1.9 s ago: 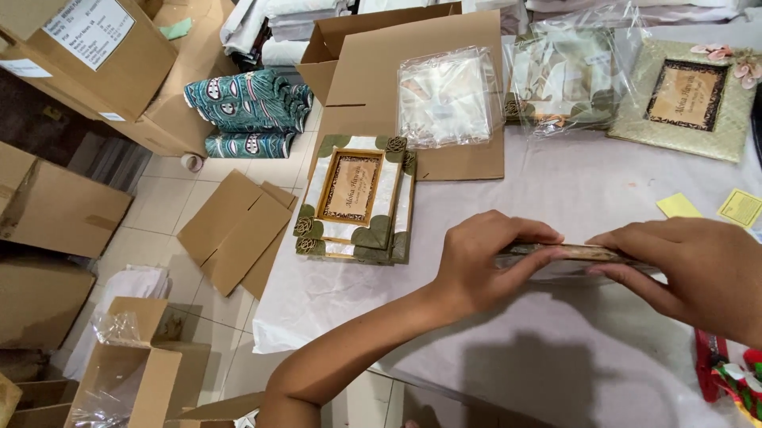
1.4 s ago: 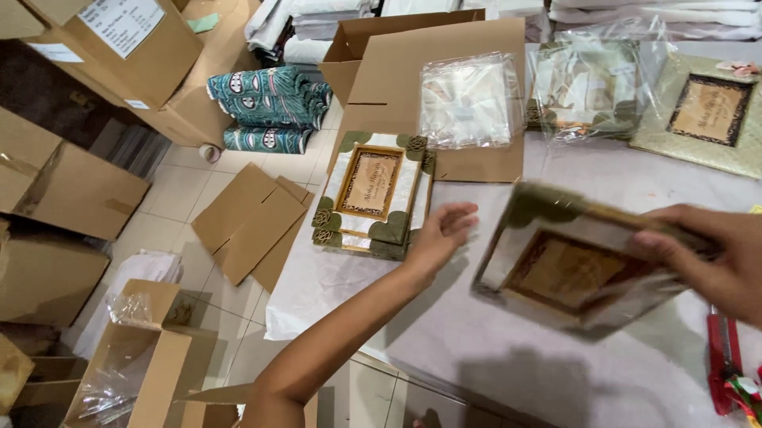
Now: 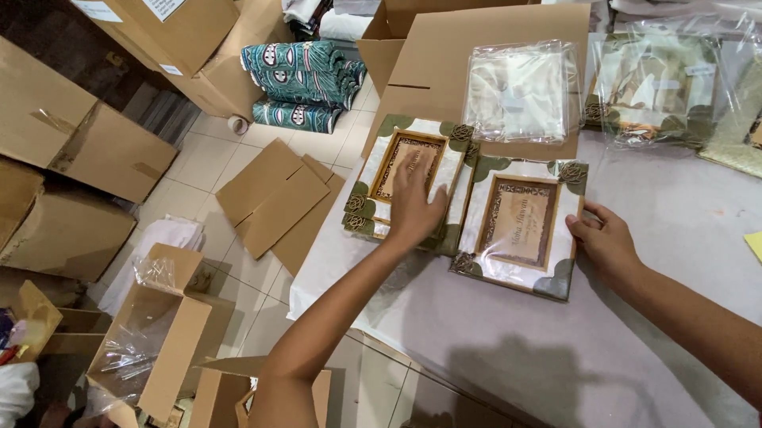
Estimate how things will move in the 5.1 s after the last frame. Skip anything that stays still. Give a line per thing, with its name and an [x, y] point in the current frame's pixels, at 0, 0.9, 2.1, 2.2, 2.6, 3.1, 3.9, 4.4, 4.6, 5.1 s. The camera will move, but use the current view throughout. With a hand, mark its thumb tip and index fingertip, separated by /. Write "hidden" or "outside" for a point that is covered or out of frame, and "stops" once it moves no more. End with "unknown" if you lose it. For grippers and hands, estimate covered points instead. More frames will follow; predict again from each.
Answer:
green and white photo frame: [407, 170] [416, 171] [559, 279] [580, 294] [644, 334] [644, 351] [639, 348] [603, 339] [601, 332] [600, 365]
clear plastic bag: hidden [523, 86] [686, 86] [713, 87] outside [667, 225] [617, 229] [608, 206] [614, 203] [622, 188]
left hand: [445, 185]/[426, 150] [393, 169]/[370, 152] [522, 266]/[532, 220] [546, 278]/[557, 236] [609, 320]/[613, 273] [626, 353]/[595, 288] [532, 241]/[549, 219] [532, 211]/[529, 196] [529, 213]/[528, 197] [541, 202]/[537, 184]
right hand: [568, 217]/[572, 201] [528, 148]/[524, 139] outside outside outside [664, 303]/[663, 293] [688, 322]/[706, 286] [653, 359]/[674, 362] [664, 343]/[662, 344] [669, 334]/[647, 331]

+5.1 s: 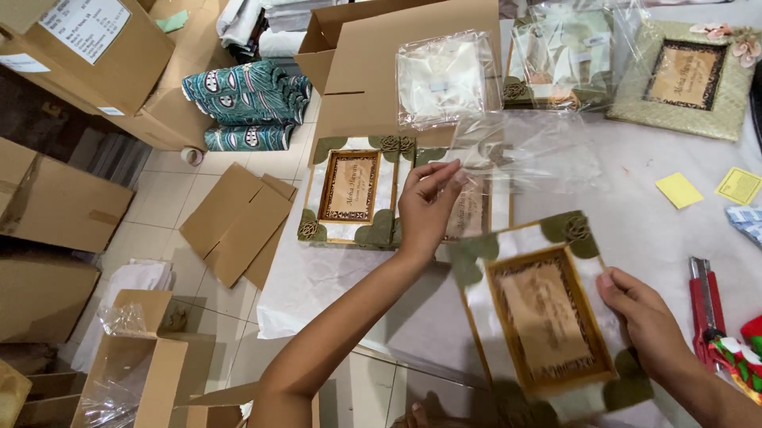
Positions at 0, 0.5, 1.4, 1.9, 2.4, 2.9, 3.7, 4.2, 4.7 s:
green and white photo frame: [548, 319] [540, 336] [544, 336] [555, 301] [566, 284] [566, 278] [571, 258] [607, 262] [617, 253]
clear plastic bag: [526, 152] [539, 154] [538, 137] [540, 136] [540, 120] [545, 117] [604, 126] [642, 153] [676, 204]
left hand: [460, 177]/[457, 162] [475, 187]/[473, 163] [490, 197]/[476, 163] [479, 198]/[471, 169] [473, 202]/[488, 184] [466, 203]/[487, 185] [499, 213]/[499, 182] [543, 229]/[545, 197] [549, 211]/[560, 199]
right hand: [598, 278]/[581, 280] [580, 275]/[555, 276] [579, 272]/[551, 268] [608, 256]/[589, 247] [630, 242]/[610, 238] [635, 241]/[619, 235] [648, 250]/[646, 262] [755, 219]/[729, 195] outside/[744, 193]

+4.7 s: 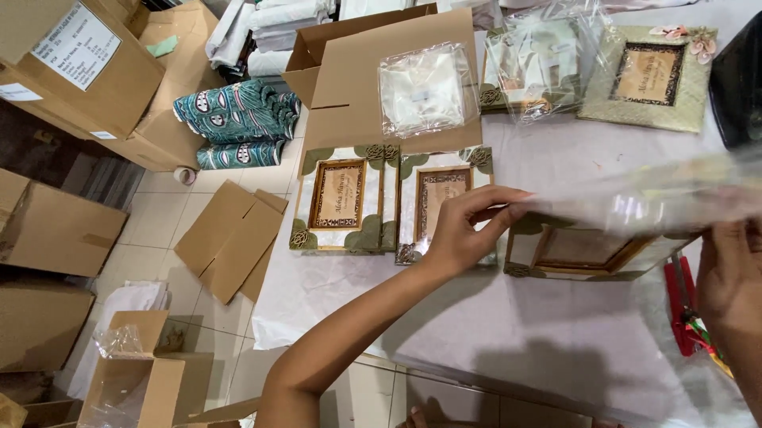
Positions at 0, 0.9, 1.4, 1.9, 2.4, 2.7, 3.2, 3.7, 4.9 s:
clear plastic bag: [637, 196] [617, 145] [617, 146] [614, 151] [614, 156] [613, 160] [617, 168] [617, 178] [615, 163]
left hand: [522, 209]/[532, 198] [508, 203]/[519, 194] [506, 209]/[517, 202] [518, 227]/[518, 208] [515, 235]/[514, 215] [515, 237]/[516, 221] [520, 234]/[522, 210] [513, 241]/[515, 224] [527, 217]/[522, 187]
right hand: [723, 204]/[700, 184] [730, 206]/[696, 196] [730, 214]/[698, 201] [722, 223]/[700, 204] [704, 234]/[693, 237] [690, 248]/[693, 232] [709, 234]/[700, 217] [682, 246]/[682, 229] [695, 214]/[720, 191]

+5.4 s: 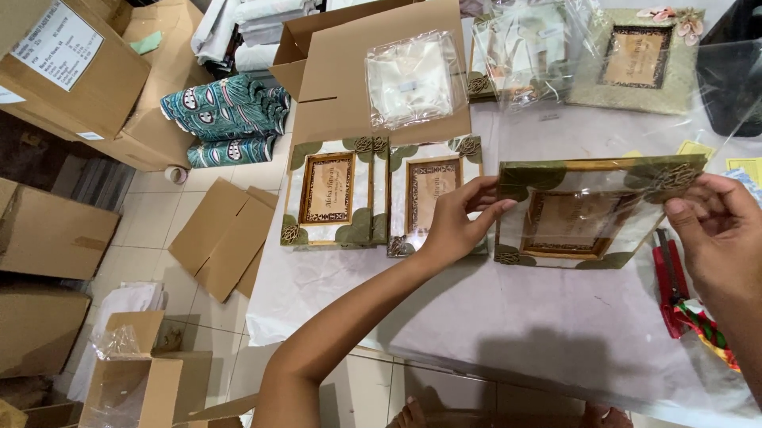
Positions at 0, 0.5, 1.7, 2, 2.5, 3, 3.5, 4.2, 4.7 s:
green and white photo frame: [581, 219] [580, 220] [577, 206] [578, 206] [577, 202] [577, 205] [574, 203] [561, 218] [558, 222]
clear plastic bag: [599, 155] [597, 166] [589, 182] [588, 182] [589, 175] [586, 184] [581, 194] [561, 216] [558, 222]
left hand: [510, 209]/[505, 179] [508, 218]/[505, 195] [504, 214]/[502, 198] [504, 216]/[503, 202] [502, 179]/[497, 159] [499, 190]/[499, 175] [498, 203]/[497, 187] [508, 210]/[495, 184] [530, 272]/[516, 208]
right hand: [672, 201]/[695, 182] [660, 211]/[681, 196] [651, 211]/[677, 196] [649, 214]/[672, 200] [685, 177]/[695, 159] [669, 191]/[681, 178] [653, 204]/[663, 194] [615, 226]/[628, 192] [586, 305]/[601, 215]

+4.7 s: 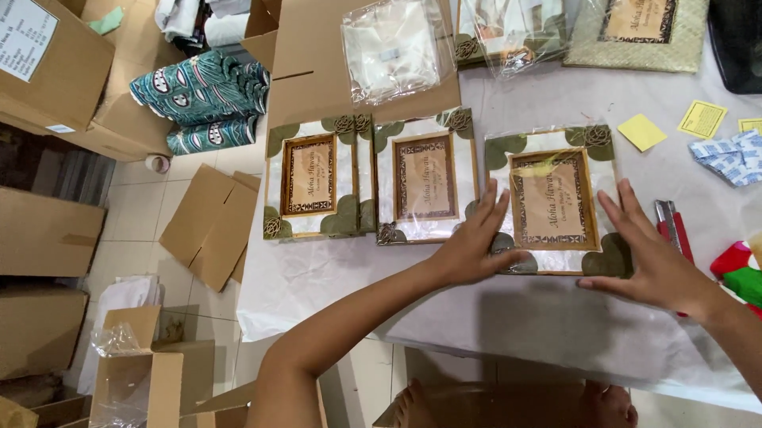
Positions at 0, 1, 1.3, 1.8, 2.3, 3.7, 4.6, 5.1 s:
green and white photo frame: [552, 200] [544, 194] [539, 196] [544, 200] [540, 207] [545, 206] [546, 212] [562, 264]
clear plastic bag: [552, 200] [544, 194] [539, 196] [544, 200] [540, 207] [545, 206] [546, 212] [562, 261]
left hand: [523, 256]/[507, 186] [506, 264]/[502, 233] [501, 266]/[498, 243] [488, 263]/[504, 250] [477, 273]/[500, 260] [486, 274]/[501, 267] [500, 279]/[502, 271] [534, 313]/[498, 260]
right hand: [583, 286]/[599, 189] [575, 273]/[591, 220] [572, 272]/[582, 227] [577, 273]/[579, 235] [575, 275]/[577, 245] [534, 277]/[528, 270] [542, 279]/[539, 272] [584, 275]/[567, 270]

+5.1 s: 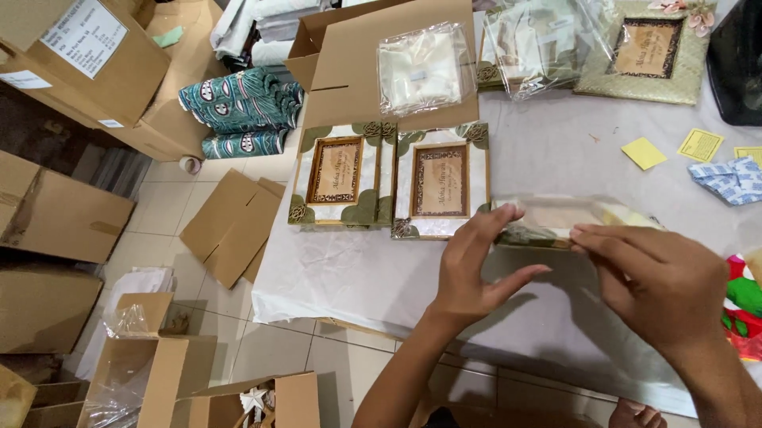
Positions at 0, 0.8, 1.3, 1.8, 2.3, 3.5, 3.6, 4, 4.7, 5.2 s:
green and white photo frame: [569, 226] [562, 223] [564, 229] [564, 232] [561, 235] [602, 226] [600, 225] [596, 227] [595, 236] [603, 236]
clear plastic bag: [569, 224] [562, 223] [564, 229] [564, 232] [561, 235] [602, 226] [600, 225] [596, 227] [595, 238] [603, 239]
small blue and white silica gel packet: hidden hidden hidden hidden hidden hidden [737, 168] [751, 173] [596, 215] hidden
left hand: [543, 268]/[514, 214] [532, 199]/[527, 189] [542, 207]/[537, 185] [543, 212]/[546, 200] [539, 214]/[544, 206] [551, 223]/[557, 219] [554, 225]/[556, 219] [555, 229]/[557, 224] [562, 230]/[564, 226] [567, 229]/[569, 224]
right hand: [589, 242]/[573, 237] [593, 205]/[575, 190] [585, 214]/[577, 202] [592, 214]/[574, 209] [591, 210]/[580, 209] [729, 196]/[721, 193] [746, 192]/[731, 185] [761, 171]/outside [617, 207]/[613, 203] [646, 194]/[622, 191]

